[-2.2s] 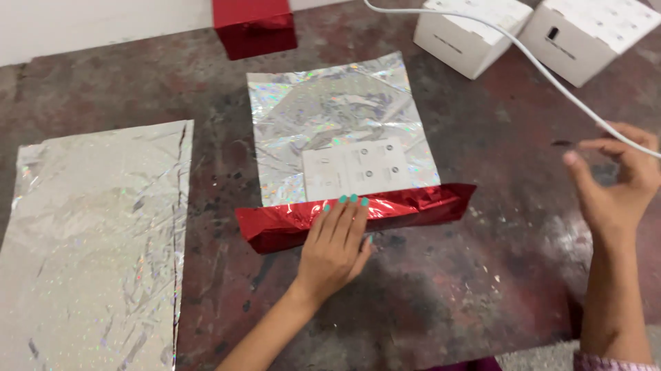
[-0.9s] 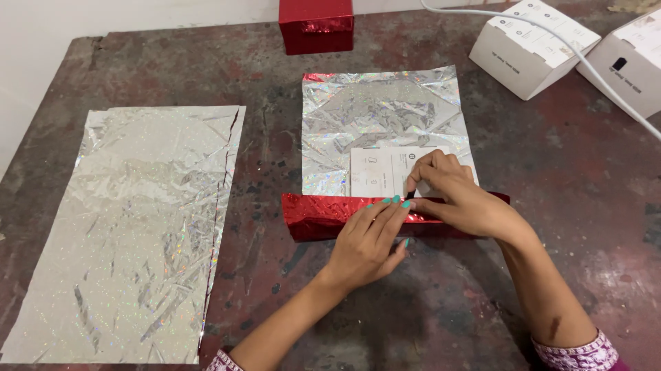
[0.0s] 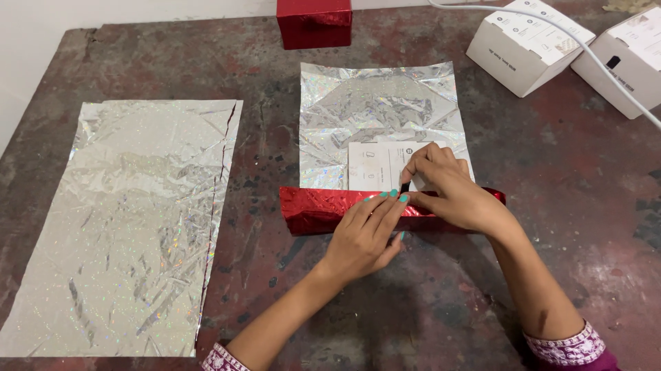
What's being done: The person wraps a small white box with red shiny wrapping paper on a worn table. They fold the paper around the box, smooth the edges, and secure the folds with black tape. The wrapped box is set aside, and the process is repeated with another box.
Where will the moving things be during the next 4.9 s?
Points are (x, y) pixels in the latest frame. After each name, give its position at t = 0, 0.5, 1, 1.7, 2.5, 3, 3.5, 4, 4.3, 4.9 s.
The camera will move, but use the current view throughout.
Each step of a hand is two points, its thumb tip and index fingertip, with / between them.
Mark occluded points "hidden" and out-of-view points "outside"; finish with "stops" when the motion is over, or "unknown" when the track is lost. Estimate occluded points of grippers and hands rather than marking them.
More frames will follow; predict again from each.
left hand: (397, 236)/(401, 196) (397, 234)/(398, 200) (395, 232)/(393, 204) (392, 229)/(393, 204) (404, 202)/(387, 147) (401, 126)/(385, 130) (411, 123)/(389, 96) (442, 164)/(405, 108) (443, 170)/(411, 121) (440, 176)/(408, 127)
right hand: (412, 202)/(408, 183) (408, 200)/(409, 181) (401, 202)/(402, 173) (400, 180)/(405, 145) (401, 159)/(397, 139) (401, 167)/(400, 150) (400, 170)/(405, 156) (417, 147)/(422, 153) (402, 104)/(394, 96) (396, 79)/(396, 72)

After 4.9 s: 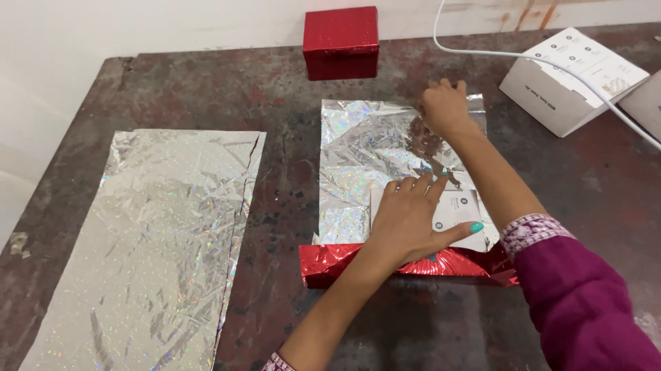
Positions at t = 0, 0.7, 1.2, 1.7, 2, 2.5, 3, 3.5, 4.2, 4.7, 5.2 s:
red shiny wrapping paper: (403, 183) (407, 188) (410, 189) (424, 226) (435, 287) (429, 266) (435, 246) (433, 260) stops
left hand: (475, 231)/(440, 172) (473, 236)/(442, 174) (470, 233)/(443, 176) (460, 212)/(459, 184) (417, 207)/(429, 185) (413, 286)/(411, 279) (420, 277)/(414, 275) (408, 289)/(413, 279) (411, 298)/(415, 286) (390, 299)/(396, 290) (395, 299)/(398, 291)
right hand: (426, 113)/(426, 105) (431, 119)/(426, 93) (427, 111)/(428, 107) (457, 147)/(457, 141) (480, 222)/(473, 212) (474, 354)/(461, 332) (459, 354)/(448, 326) (454, 353)/(448, 319) (466, 320)/(459, 282) (476, 303)/(457, 286) (477, 301)/(460, 287)

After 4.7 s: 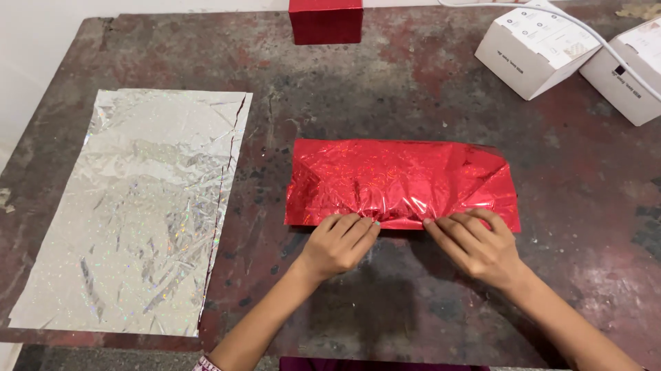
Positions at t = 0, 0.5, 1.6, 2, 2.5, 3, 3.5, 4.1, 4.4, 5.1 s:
red shiny wrapping paper: (403, 183) (402, 185) (403, 185) (406, 186) (402, 192) (413, 204) (413, 201) (403, 174) (403, 171) (402, 165)
left hand: (369, 234)/(375, 224) (374, 233)/(376, 225) (400, 215)/(399, 140) (393, 224)/(397, 138) (389, 226)/(390, 151) (394, 215)/(379, 195) (390, 194)/(381, 183) (404, 204)/(396, 150) (405, 190)/(397, 141) (403, 180)/(398, 135)
right hand: (446, 231)/(429, 217) (447, 231)/(432, 218) (443, 232)/(416, 220) (448, 232)/(423, 222) (450, 254)/(432, 246) (430, 257)/(434, 199) (426, 242)/(427, 184) (425, 206)/(421, 146) (427, 192)/(420, 140) (429, 186)/(431, 142)

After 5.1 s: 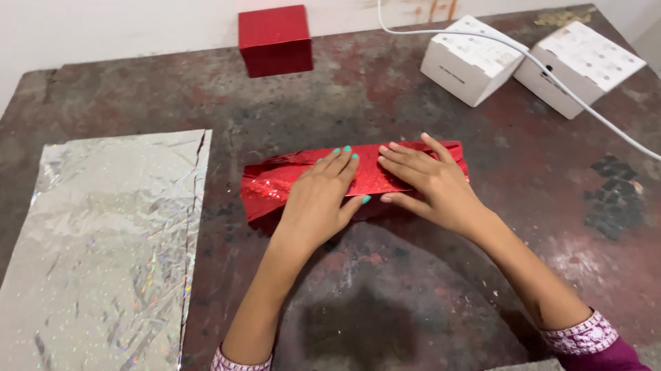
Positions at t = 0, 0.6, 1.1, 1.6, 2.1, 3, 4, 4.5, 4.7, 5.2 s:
piece of black tape: hidden hidden hidden hidden hidden (527, 170) (362, 145) (356, 149) stops
right hand: (387, 201)/(383, 159) (595, 174)/(586, 159) (620, 200)/(603, 187) (621, 198)/(604, 190) (603, 197)/(600, 188) (566, 157)/(547, 164) (373, 151)/(369, 143) (371, 157)/(363, 145) stops

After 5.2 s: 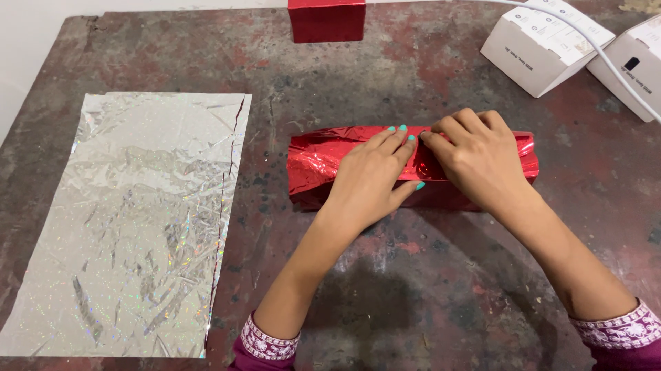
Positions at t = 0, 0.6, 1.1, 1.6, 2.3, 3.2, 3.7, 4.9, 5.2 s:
small white box: hidden hidden hidden hidden hidden hidden hidden (443, 154) (430, 139)
red shiny wrapping paper: (413, 169) (412, 169) (412, 170) (413, 169) (416, 170) (415, 171) (417, 172) (442, 177) (429, 168)
left hand: (414, 186)/(409, 138) (414, 185)/(408, 137) (414, 184)/(407, 136) (415, 186)/(408, 138) (416, 186)/(410, 138) (415, 188)/(409, 141) (420, 193)/(415, 132) (396, 208)/(385, 121) (393, 204)/(379, 119)
right hand: (435, 149)/(429, 136) (436, 151)/(428, 138) (439, 156)/(428, 138) (443, 166)/(431, 141) (453, 151)/(431, 143) (457, 150)/(434, 132) (492, 144)/(463, 125) (464, 198)/(532, 69) (466, 211)/(515, 60)

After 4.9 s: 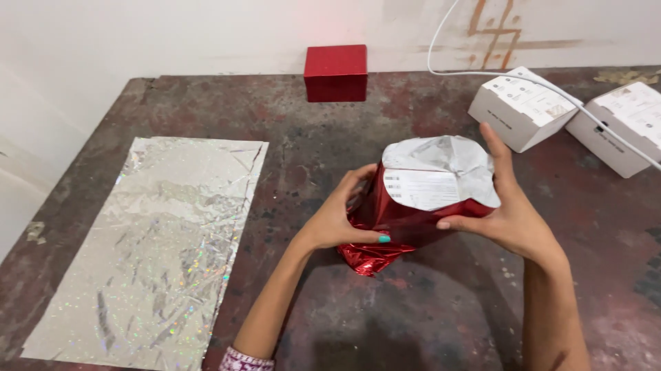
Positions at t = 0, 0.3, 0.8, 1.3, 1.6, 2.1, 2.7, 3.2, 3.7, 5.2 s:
small white box: (421, 192) (414, 180) (405, 187) (410, 189) (417, 189) (426, 198) (436, 198) (433, 202) (433, 198) hidden
red shiny wrapping paper: (421, 211) (414, 205) (403, 209) (406, 210) (408, 212) (403, 211) (406, 210) (405, 211) (413, 208) (398, 209)
left hand: (384, 238)/(375, 164) (381, 235)/(372, 163) (376, 238)/(368, 167) (378, 237)/(369, 170) (375, 236)/(369, 177) (375, 239)/(369, 180) (376, 239)/(370, 180) (382, 223)/(363, 164) (403, 232)/(392, 189) (406, 234)/(383, 137)
right hand: (440, 229)/(485, 125) (434, 237)/(460, 119) (373, 162)/(352, 156) (378, 160)/(375, 161) (391, 162)/(378, 161) (417, 178)/(404, 171) (436, 193)/(403, 182) (440, 200)/(396, 185) (446, 193)/(409, 180) (401, 179)/(406, 167)

